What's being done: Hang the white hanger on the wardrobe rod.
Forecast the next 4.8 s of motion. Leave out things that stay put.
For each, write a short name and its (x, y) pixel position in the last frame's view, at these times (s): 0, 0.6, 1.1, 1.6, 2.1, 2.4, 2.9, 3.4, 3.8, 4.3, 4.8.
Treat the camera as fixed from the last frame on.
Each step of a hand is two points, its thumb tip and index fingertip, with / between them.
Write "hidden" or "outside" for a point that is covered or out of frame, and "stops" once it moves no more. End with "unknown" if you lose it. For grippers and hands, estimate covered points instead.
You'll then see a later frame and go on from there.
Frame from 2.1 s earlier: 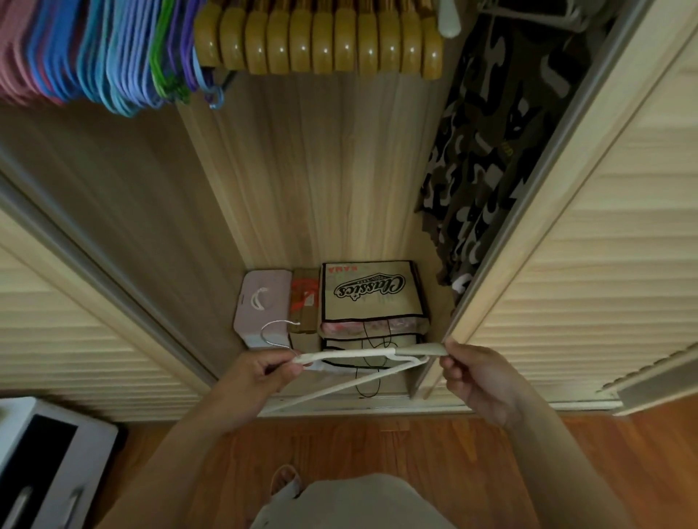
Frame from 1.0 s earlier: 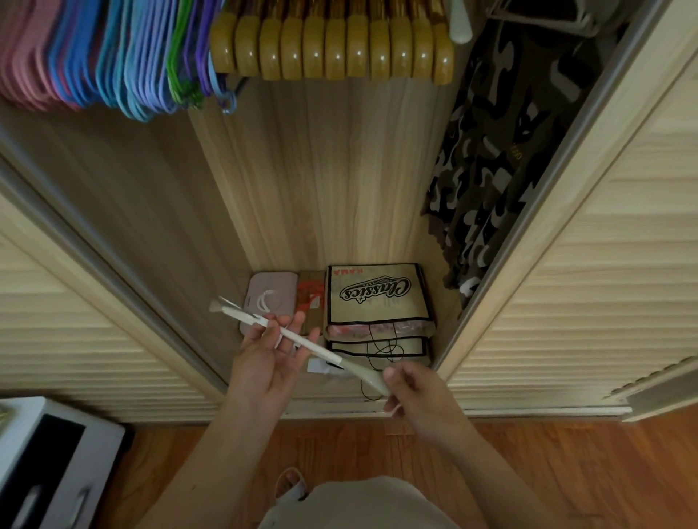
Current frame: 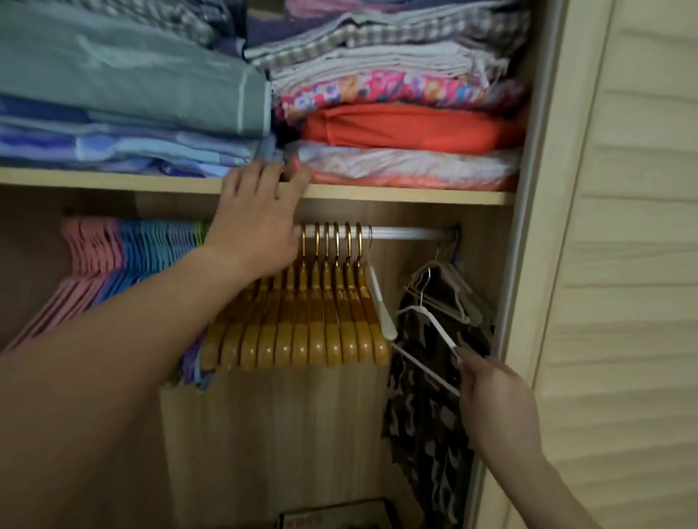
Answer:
white hanger: (428, 333) (401, 275) (395, 281) (392, 301) stops
white hanger: (438, 292) (438, 292) (438, 292) (438, 292) (435, 286) (437, 300) (386, 486) outside outside outside outside
left hand: (293, 237)/(300, 166) (293, 238)/(298, 168) (293, 243)/(295, 169) (294, 243)/(296, 169) (293, 244)/(296, 171) (298, 245)/(298, 170) (333, 393)/(336, 353) outside outside outside outside
right hand: (468, 373)/(455, 351) (411, 295)/(404, 285) (399, 287)/(398, 291) (459, 309)/(455, 282) (442, 285)/(444, 289) (430, 274)/(430, 285) (417, 490)/(420, 514) outside outside outside outside

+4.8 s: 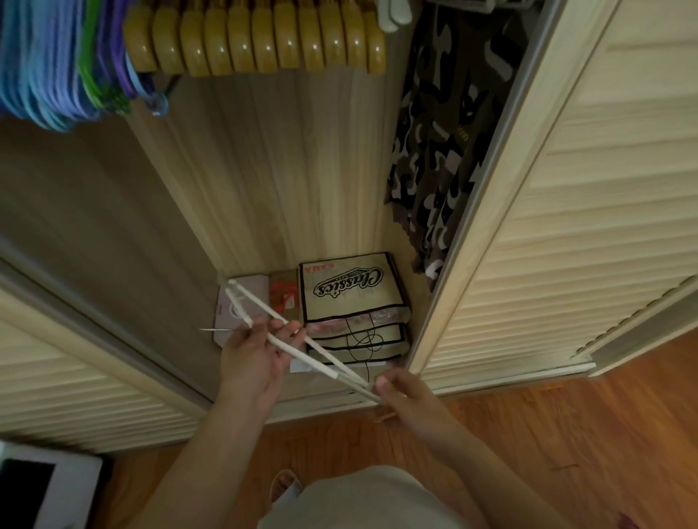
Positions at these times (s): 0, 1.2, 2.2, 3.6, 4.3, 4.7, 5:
white hanger: (303, 347) (340, 322) (464, 25) outside stops
white hanger: outside outside outside outside outside outside (410, 139)
left hand: (266, 319)/(276, 320) (280, 276)/(273, 257) outside outside outside outside outside
right hand: (379, 380)/(374, 386) (406, 356)/(398, 347) (509, 63)/(496, 32) outside outside outside (435, 73)/(429, 83)

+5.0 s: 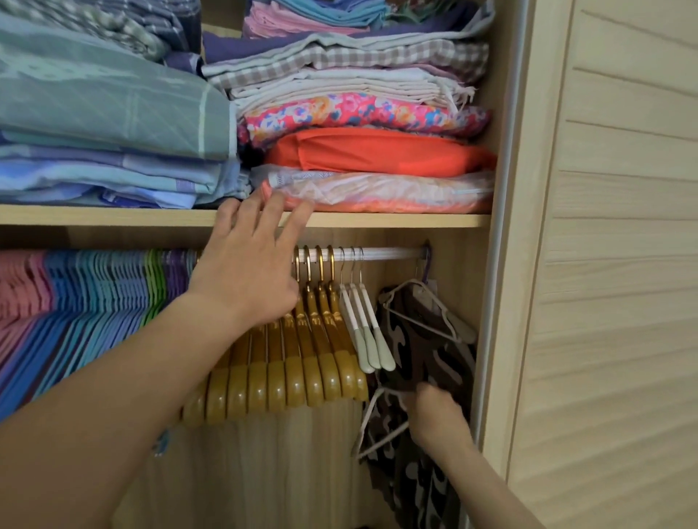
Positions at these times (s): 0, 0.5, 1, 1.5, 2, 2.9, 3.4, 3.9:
white hanger: (387, 420) outside outside outside outside outside outside outside
left hand: (293, 277)/(303, 195) outside outside outside outside outside outside outside
right hand: (411, 398)/(409, 407) outside outside outside outside outside outside outside

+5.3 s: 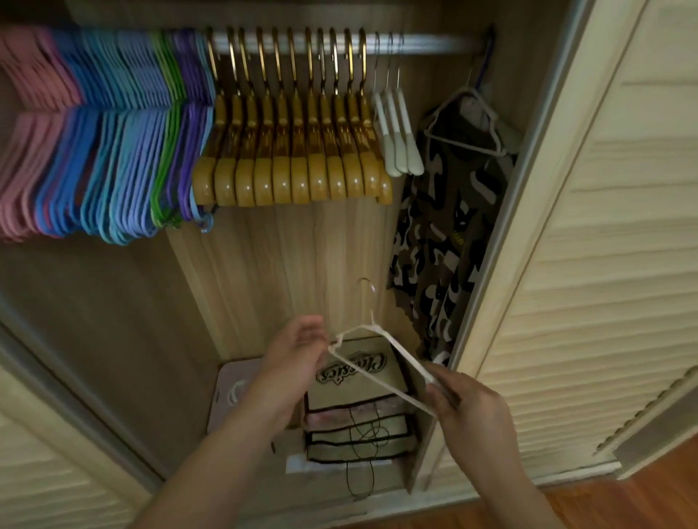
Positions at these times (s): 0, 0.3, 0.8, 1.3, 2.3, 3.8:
white hanger: (382, 354) (443, 262) (443, 105) (426, 114) (426, 149) (426, 149)
white hanger: (465, 123) (465, 123) (465, 123) (465, 123) (454, 123) (400, 385)
left hand: (328, 340)/(329, 319) (257, 52)/outside (261, 30)/outside (259, 24)/outside (262, 18)/outside (355, 361)/(350, 329)
right hand: (429, 388)/(424, 365) (486, 309)/(481, 284) (474, 109)/(462, 101) (433, 120)/(428, 110) (456, 131)/(464, 127) (463, 376)/(446, 389)

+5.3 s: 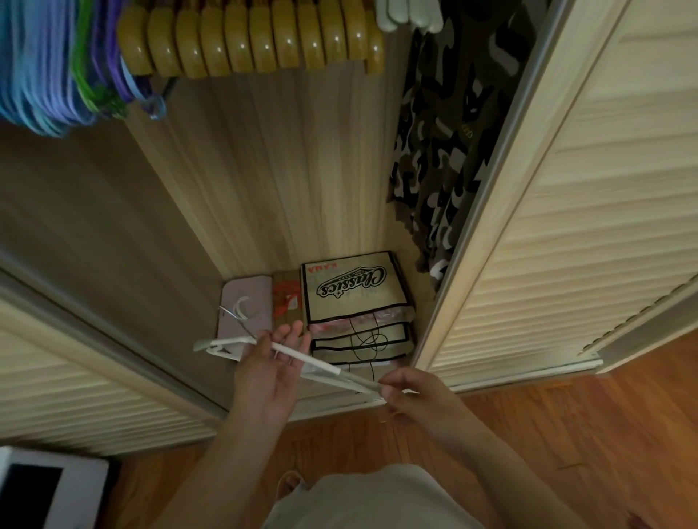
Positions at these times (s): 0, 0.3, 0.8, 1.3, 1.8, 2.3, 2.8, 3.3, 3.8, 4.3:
white hanger: (399, 11) (399, 11) (399, 11) (399, 11) (399, 11) (399, 11) (399, 11) outside outside outside
white hanger: (418, 13) (418, 13) (418, 13) (418, 13) (418, 13) (418, 13) (418, 13) outside outside outside
white hanger: (434, 16) (434, 16) (434, 16) (434, 16) (434, 16) (434, 16) (434, 16) outside outside outside
white hanger: (292, 356) (298, 356) (298, 354) (329, 346) (329, 339) (469, 98) outside outside outside outside
white hanger: (384, 15) (384, 15) (384, 15) (384, 15) (384, 15) (384, 15) (384, 15) outside outside outside
bunch of wooden hangers: (253, 36) (253, 36) (253, 36) (253, 36) (253, 36) (253, 36) (253, 36) (253, 36) (246, 1) (256, 5)
left hand: (270, 335)/(276, 329) (269, 333)/(274, 322) (280, 334)/(282, 323) (300, 325)/(255, 304) (311, 292)/(283, 262) outside outside (193, 9)/outside (161, 132)/(149, 21) (157, 126)/(152, 40)
right hand: (382, 390)/(378, 389) (386, 376)/(382, 393) (377, 386)/(379, 392) (378, 387)/(387, 400) (382, 379)/(383, 387) (500, 156)/(497, 140) outside (345, 11)/outside (382, 70)/outside (407, 49)/outside

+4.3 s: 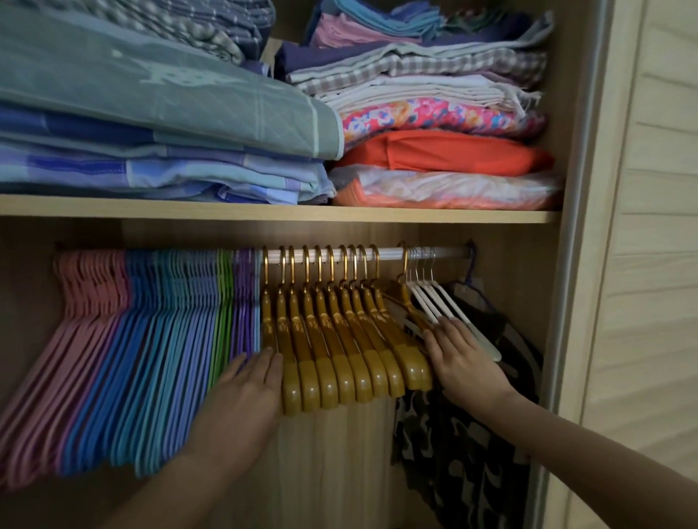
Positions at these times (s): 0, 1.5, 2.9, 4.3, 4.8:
white hanger: (428, 305) (466, 309) stops
white hanger: (437, 305) (473, 308) stops
white hanger: (447, 305) (480, 308) stops
white hanger: (460, 312) (488, 309) stops
white hanger: (421, 305) (459, 309) stops
bunch of wooden hangers: (336, 344) (365, 339) (367, 334) (401, 337) (402, 335)
left hand: (252, 451)/(265, 377) (292, 414)/(306, 363) (297, 427)/(310, 370) (226, 399)/(199, 348) (142, 427)/(118, 404)
right hand: (447, 369)/(434, 330) (466, 371)/(442, 322) (370, 401)/(350, 338) (338, 403)/(321, 339) (274, 359)/(280, 333)

